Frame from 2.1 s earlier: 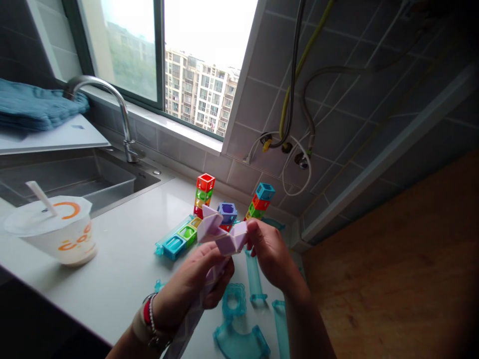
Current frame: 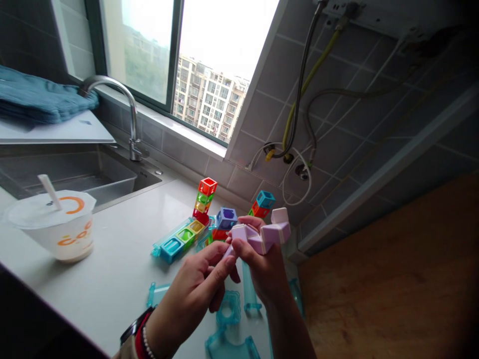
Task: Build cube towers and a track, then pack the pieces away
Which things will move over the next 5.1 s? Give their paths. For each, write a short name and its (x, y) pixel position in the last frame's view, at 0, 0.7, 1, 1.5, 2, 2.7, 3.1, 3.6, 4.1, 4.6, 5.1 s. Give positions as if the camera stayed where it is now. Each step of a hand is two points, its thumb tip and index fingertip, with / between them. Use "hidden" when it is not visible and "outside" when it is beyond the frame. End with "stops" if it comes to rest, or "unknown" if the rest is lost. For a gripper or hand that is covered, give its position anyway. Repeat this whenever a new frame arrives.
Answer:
lilac snake twist puzzle: (249, 237) (250, 249) (241, 235) (247, 236) (229, 260) (226, 243) (231, 234) (234, 244) (238, 254) (231, 249) (234, 222)
left hand: (236, 259)/(235, 274) (236, 256)/(245, 283) (231, 248)/(241, 289) (236, 252)/(239, 270) (234, 268)/(231, 261) (229, 255)/(225, 261) (224, 245)/(231, 249) (231, 247)/(236, 248) (239, 261)/(240, 267) (236, 270)/(223, 303) (235, 266)/(236, 274)
right hand: (235, 241)/(242, 220) (239, 269)/(242, 217) (231, 251)/(234, 245) (236, 251)/(237, 244) (228, 258)/(223, 242) (234, 250)/(229, 233) (245, 236)/(256, 211) (240, 248)/(235, 226) (230, 249)/(238, 240) (231, 259)/(246, 272) (239, 233)/(248, 266)

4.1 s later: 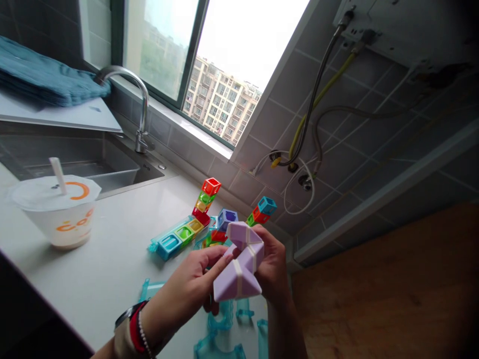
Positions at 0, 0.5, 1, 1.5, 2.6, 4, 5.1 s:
lilac snake twist puzzle: (241, 257) (234, 252) (239, 225) (247, 228) (268, 243) (276, 261) (297, 283)
left hand: (242, 265)/(241, 272) (238, 274)/(222, 306) (237, 270)/(236, 278) (241, 273)/(236, 292) (244, 282)/(242, 291) (246, 289)/(247, 303) (247, 284)/(239, 300)
right hand: (234, 252)/(242, 243) (234, 262)/(247, 277) (244, 237)/(249, 271) (259, 252)/(230, 251) (241, 251)/(243, 261) (261, 275)/(224, 268) (242, 261)/(252, 274)

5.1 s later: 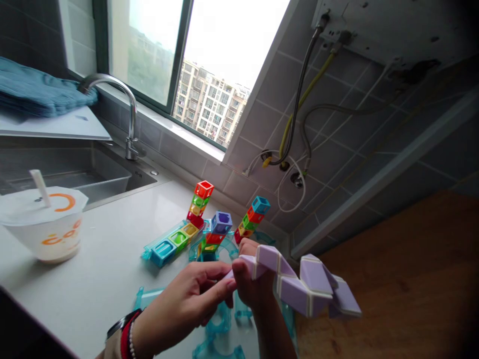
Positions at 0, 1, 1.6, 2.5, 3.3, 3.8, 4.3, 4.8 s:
lilac snake twist puzzle: (288, 279) (279, 226) (276, 240) (264, 228) (268, 225) (252, 224) (262, 228) (284, 240)
left hand: (239, 284)/(233, 301) (242, 283)/(240, 292) (231, 266)/(231, 248) (241, 274)/(230, 295) (237, 281)/(238, 291) (238, 282)/(238, 271) (239, 280)/(234, 294) (244, 288)/(233, 304)
right hand: (232, 261)/(245, 275) (242, 246)/(234, 271) (229, 239)/(224, 250) (229, 245)/(240, 265) (235, 238)/(246, 266) (239, 230)/(240, 250) (258, 241)/(236, 246) (256, 264)/(250, 290)

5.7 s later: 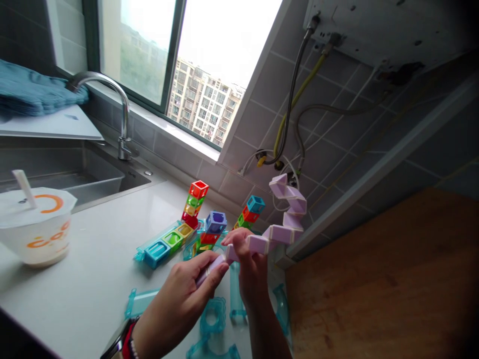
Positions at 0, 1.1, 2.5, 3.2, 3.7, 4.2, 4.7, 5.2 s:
lilac snake twist puzzle: (274, 234) (246, 235) (286, 255) (267, 201) (286, 223) (257, 204) (250, 208) (256, 207)
left hand: (226, 269)/(226, 278) (225, 277)/(221, 266) (218, 261)/(215, 271) (222, 254)/(223, 280) (217, 257)/(226, 270) (218, 270)/(218, 262) (211, 257)/(209, 265) (218, 263)/(218, 258)
right hand: (234, 236)/(229, 248) (228, 237)/(231, 268) (215, 244)/(225, 257) (216, 241)/(232, 265) (218, 247)/(231, 260) (224, 234)/(230, 256) (221, 233)/(228, 256) (222, 231)/(223, 251)

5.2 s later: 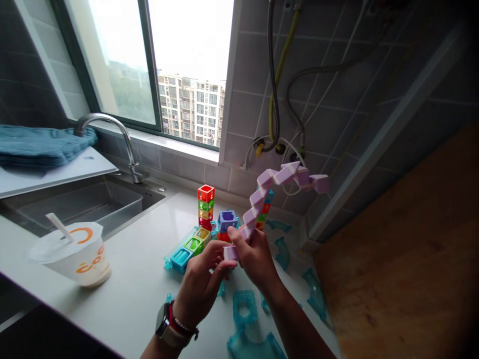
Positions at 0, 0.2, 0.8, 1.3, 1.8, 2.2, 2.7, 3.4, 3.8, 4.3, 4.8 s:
lilac snake twist puzzle: (259, 197) (237, 195) (245, 189) (242, 185) (233, 185) (232, 186) (196, 188) (237, 184) (234, 189) (241, 185) (258, 206)
left hand: (232, 259)/(233, 255) (228, 259)/(229, 272) (231, 257)/(221, 280) (222, 256)/(220, 282) (231, 265)/(229, 276) (233, 263)/(229, 282) (228, 253)/(228, 281) (231, 255)/(233, 257) (226, 255)/(229, 262) (230, 259)/(229, 257) (220, 246)/(230, 254)
right hand: (229, 228)/(236, 247) (228, 231)/(228, 248) (226, 231)/(229, 244) (236, 233)/(228, 242) (236, 227)/(232, 240) (237, 227)/(235, 243) (220, 240)/(228, 252) (245, 221)/(235, 238) (239, 226)/(228, 243) (242, 225)/(229, 239) (256, 214)/(254, 220)

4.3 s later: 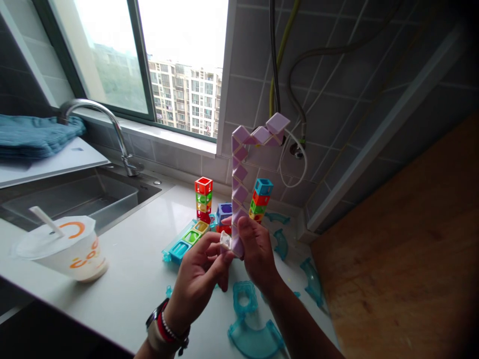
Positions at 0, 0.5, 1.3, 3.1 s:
lilac snake twist puzzle: (240, 176) (258, 198) (253, 221) (166, 172)
left hand: (230, 252)/(229, 250) (219, 239)/(229, 246) (206, 231)/(211, 242) (203, 339)/(216, 310)
right hand: (242, 217)/(228, 232) (257, 206)/(253, 213) (256, 211)/(251, 228) (163, 169)/(172, 163)

